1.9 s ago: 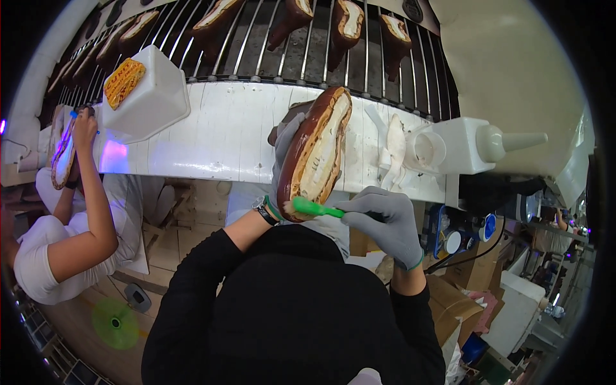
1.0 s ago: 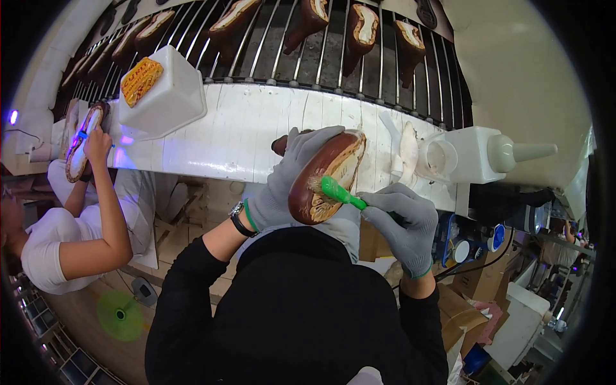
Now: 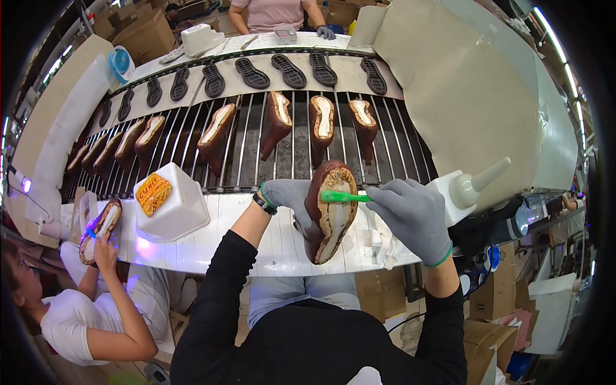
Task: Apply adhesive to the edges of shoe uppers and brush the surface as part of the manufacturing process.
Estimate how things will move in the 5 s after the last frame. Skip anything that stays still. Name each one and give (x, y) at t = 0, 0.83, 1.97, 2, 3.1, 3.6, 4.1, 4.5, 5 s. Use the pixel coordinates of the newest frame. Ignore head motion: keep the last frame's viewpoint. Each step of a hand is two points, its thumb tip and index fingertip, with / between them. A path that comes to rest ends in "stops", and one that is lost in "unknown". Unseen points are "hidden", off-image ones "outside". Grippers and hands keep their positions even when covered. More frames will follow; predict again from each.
brown leather boot upper: (329, 212) (325, 206) (285, 206) (286, 205) (320, 225) stops
green glue brush: (346, 197) (347, 161) (412, 224) (413, 221) (346, 216) (339, 193) (343, 170) (340, 207) (326, 264)
left hand: (314, 235)/(338, 212) (295, 219)/(333, 190) (261, 183)/(284, 176) (262, 184)/(284, 176) (308, 199)/(322, 202) (309, 200)/(323, 203) (311, 202)/(324, 200) (309, 201)/(321, 203) (305, 198)/(317, 202)
right hand: (375, 200)/(379, 189) (372, 170)/(372, 159) (417, 236)/(420, 237) (418, 236)/(420, 238) (360, 227)/(357, 217) (355, 205)/(355, 197) (361, 181)/(360, 174) (360, 213)/(357, 204) (349, 264)/(344, 255)

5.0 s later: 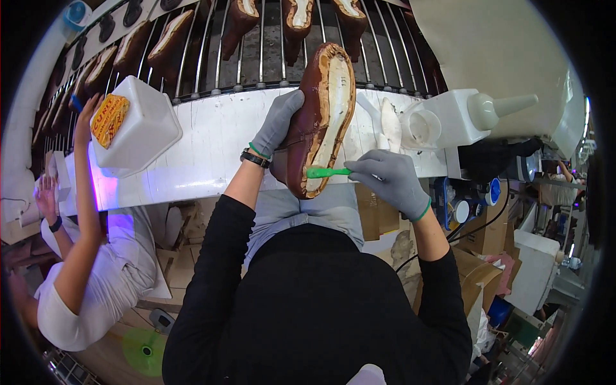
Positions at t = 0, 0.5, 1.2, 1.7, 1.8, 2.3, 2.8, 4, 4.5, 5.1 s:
brown leather boot upper: (320, 121) (320, 123) (318, 122) (311, 117) (299, 119) (301, 152) (317, 157) (322, 168) (322, 169) (331, 196)
green glue brush: (330, 172) (341, 69) (329, 165) (342, 130) (323, 176) (337, 120) (389, 168) (372, 178) (382, 190) (381, 192)
left hand: (300, 91)/(314, 98) (302, 92)/(315, 98) (301, 92)/(314, 98) (286, 94)/(301, 98) (274, 93)/(293, 93) (277, 118)/(303, 112) (291, 123)/(307, 118) (305, 130)/(312, 122) (308, 127)/(319, 127) (341, 152)/(361, 157)
right hand: (358, 173)/(353, 162) (366, 83)/(363, 74) (355, 171)/(351, 162) (359, 145)/(359, 140) (348, 171)/(346, 163) (358, 124)/(356, 113) (404, 171)/(394, 157) (397, 174)/(391, 163) (404, 185)/(397, 172) (400, 179)/(388, 166)

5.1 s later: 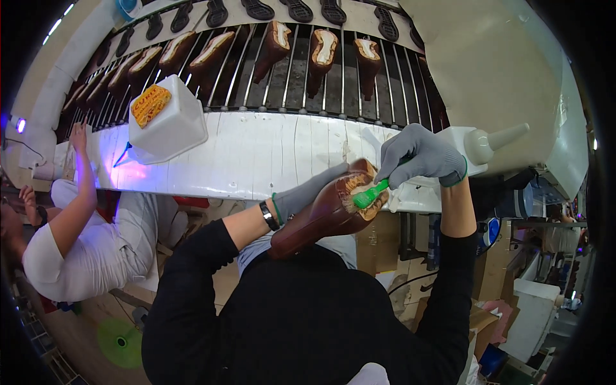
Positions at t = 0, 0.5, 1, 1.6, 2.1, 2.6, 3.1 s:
brown leather boot upper: (332, 209) (338, 195) (343, 195) (334, 179) (311, 148) (320, 127) (397, 140)
green glue brush: (372, 193) (362, 156) (374, 161) (421, 118) (435, 189) stops
left hand: (346, 169)/(363, 178) (353, 197)/(374, 202) (347, 184)/(363, 176) (323, 133)/(343, 145) (275, 123)/(302, 117) (279, 133)/(284, 109) (257, 163)/(259, 156)
right hand: (391, 188)/(382, 177) (384, 155)/(372, 144) (395, 158)/(384, 146) (434, 136)/(429, 136) (394, 177)/(405, 160) (335, 171)/(337, 147) (396, 168)/(399, 160)

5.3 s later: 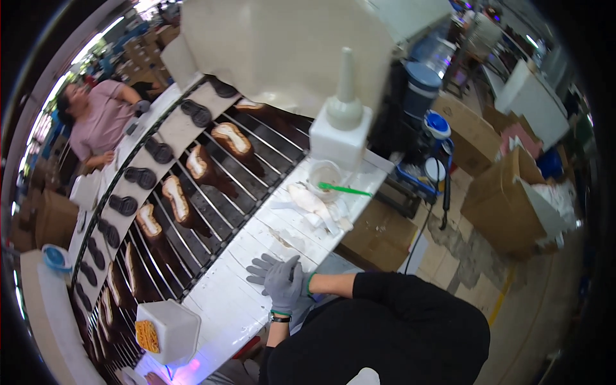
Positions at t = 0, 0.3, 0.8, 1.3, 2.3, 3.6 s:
left hand: (297, 265)/(297, 257) (304, 263)/(301, 258) (301, 263)/(298, 256) (300, 262)/(297, 255) (233, 219)/(234, 227) (253, 230)/(250, 234)
right hand: (296, 262)/(281, 250) (279, 282)/(258, 269) (270, 291)/(253, 274) (269, 291)/(252, 275) (169, 316)/(177, 329) (200, 302)/(193, 307)

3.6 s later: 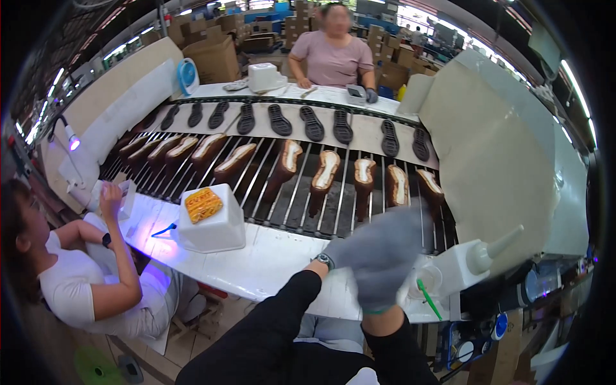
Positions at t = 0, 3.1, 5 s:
right hand: (355, 257)/(351, 253) (297, 276)/(291, 271) (304, 259)/(307, 261)

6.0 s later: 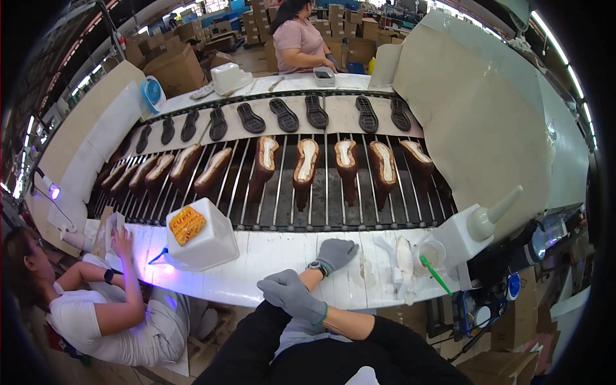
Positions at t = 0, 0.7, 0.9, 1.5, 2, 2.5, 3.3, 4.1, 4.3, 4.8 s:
black-handled bristle massage paddle: hidden hidden hidden hidden (502, 336) (472, 327) (449, 223) (243, 338) (256, 220) (332, 188)
left hand: (357, 243)/(348, 248) (352, 244)/(346, 247) (356, 241)/(349, 245) (343, 246)/(336, 249) (336, 239)/(319, 248) (333, 240)/(319, 248) (361, 200)/(327, 125) (301, 221)/(292, 224) (297, 229)/(288, 230) (310, 240)/(302, 238)
right hand: (256, 285)/(270, 296) (277, 265)/(276, 262) (309, 256)/(309, 250) (248, 274)/(252, 285) (559, 320)/(553, 313) (463, 332)/(469, 336) (467, 321)/(479, 286) (346, 322)/(318, 311) (318, 290)/(286, 263) (337, 264)/(325, 245)

